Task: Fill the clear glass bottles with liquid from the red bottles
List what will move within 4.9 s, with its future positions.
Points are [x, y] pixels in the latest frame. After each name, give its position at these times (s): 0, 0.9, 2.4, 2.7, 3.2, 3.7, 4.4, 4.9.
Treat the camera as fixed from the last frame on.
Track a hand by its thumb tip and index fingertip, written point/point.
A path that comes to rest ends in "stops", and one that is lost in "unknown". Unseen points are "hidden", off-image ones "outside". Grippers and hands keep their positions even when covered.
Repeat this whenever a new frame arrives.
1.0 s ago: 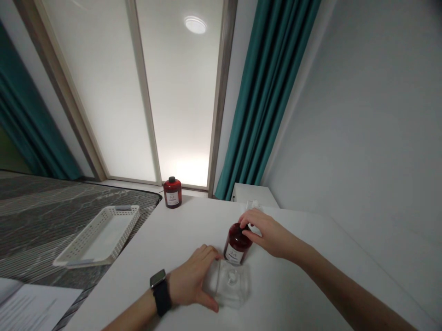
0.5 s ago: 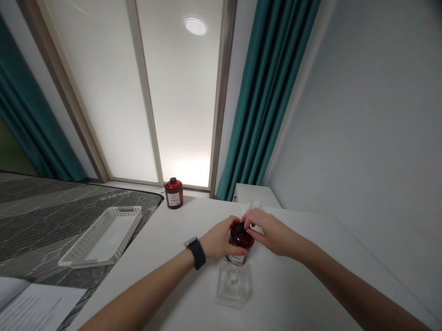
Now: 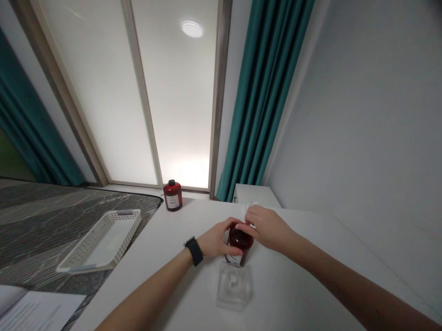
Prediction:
red bottle with black cap and white label: [238, 246] [238, 243] [234, 234] [226, 228] [195, 201] [188, 196] stops
square clear glass bottle: [233, 287] [233, 287] [233, 287] [233, 287] [233, 287] [233, 287] [233, 287] [238, 255]
left hand: [243, 255]/[244, 225] [243, 254]/[244, 223] [237, 240]/[233, 217] [228, 232]/[222, 208] [174, 225]/[179, 220] [175, 228]/[180, 222] [219, 315]/[230, 250] [231, 274]/[233, 242]
right hand: [240, 223]/[247, 229] [240, 227]/[244, 225] [244, 224]/[240, 211] [231, 246]/[231, 219] [197, 210]/[199, 196] [191, 205]/[195, 190] [254, 258]/[243, 257] [277, 239]/[270, 230]

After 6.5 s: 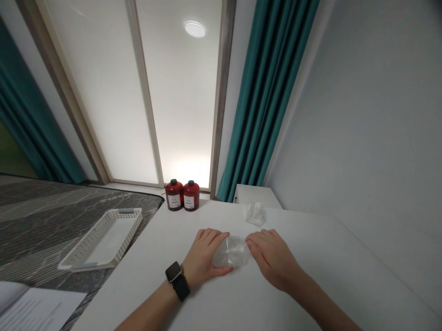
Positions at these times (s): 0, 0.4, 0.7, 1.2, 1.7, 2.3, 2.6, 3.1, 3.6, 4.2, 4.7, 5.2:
square clear glass bottle: [231, 252] [226, 256] [228, 255] [227, 256] [229, 258] [229, 259] [228, 257] [228, 259] [232, 257] [227, 243] [225, 237] [225, 239]
translucent pump cap with tube: [246, 247] [245, 255] [245, 255] [244, 256] [246, 258] [248, 258] [244, 257] [245, 259] [244, 256] [232, 240] [226, 230] [225, 233]
left hand: [230, 268]/[231, 236] [232, 277]/[233, 240] [232, 275]/[232, 239] [233, 276]/[233, 241] [233, 277]/[234, 241] [234, 279]/[236, 243] [233, 278]/[234, 241] [234, 279]/[236, 242] [235, 272]/[237, 242] [220, 251]/[220, 226] [216, 249]/[218, 225] [217, 248]/[216, 226]
right hand: [249, 244]/[246, 251] [240, 259]/[246, 258] [251, 258]/[241, 245] [246, 259]/[240, 256] [252, 265]/[241, 257] [243, 259]/[238, 238] [247, 260]/[241, 251] [244, 263]/[240, 261] [244, 259]/[241, 257] [251, 243]/[249, 226] [243, 256]/[241, 230] [257, 222]/[264, 208]

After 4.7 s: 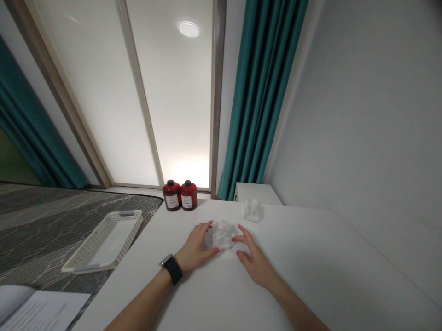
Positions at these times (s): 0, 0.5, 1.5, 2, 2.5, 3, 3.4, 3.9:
square clear glass bottle: [222, 235] [223, 237] [241, 221] [285, 218] [316, 213] [320, 209] stops
square clear glass bottle: [253, 211] [254, 209] [258, 223] [304, 222] [331, 215] [334, 212] stops
translucent pump cap with tube: [224, 228] [223, 231] [240, 214] [285, 212] [315, 206] [320, 204] stops
left hand: [214, 247]/[216, 223] [215, 246]/[214, 224] [239, 229]/[236, 212] [283, 226]/[277, 209] [313, 227]/[312, 216] [315, 226]/[313, 214] [315, 228]/[314, 216] [311, 225]/[313, 218]
right hand: [240, 253]/[239, 227] [255, 219]/[261, 205] [258, 234]/[262, 213] [301, 230]/[308, 215] [331, 220]/[337, 212] [334, 218]/[340, 207] [336, 218]/[339, 207] [343, 224]/[349, 211]

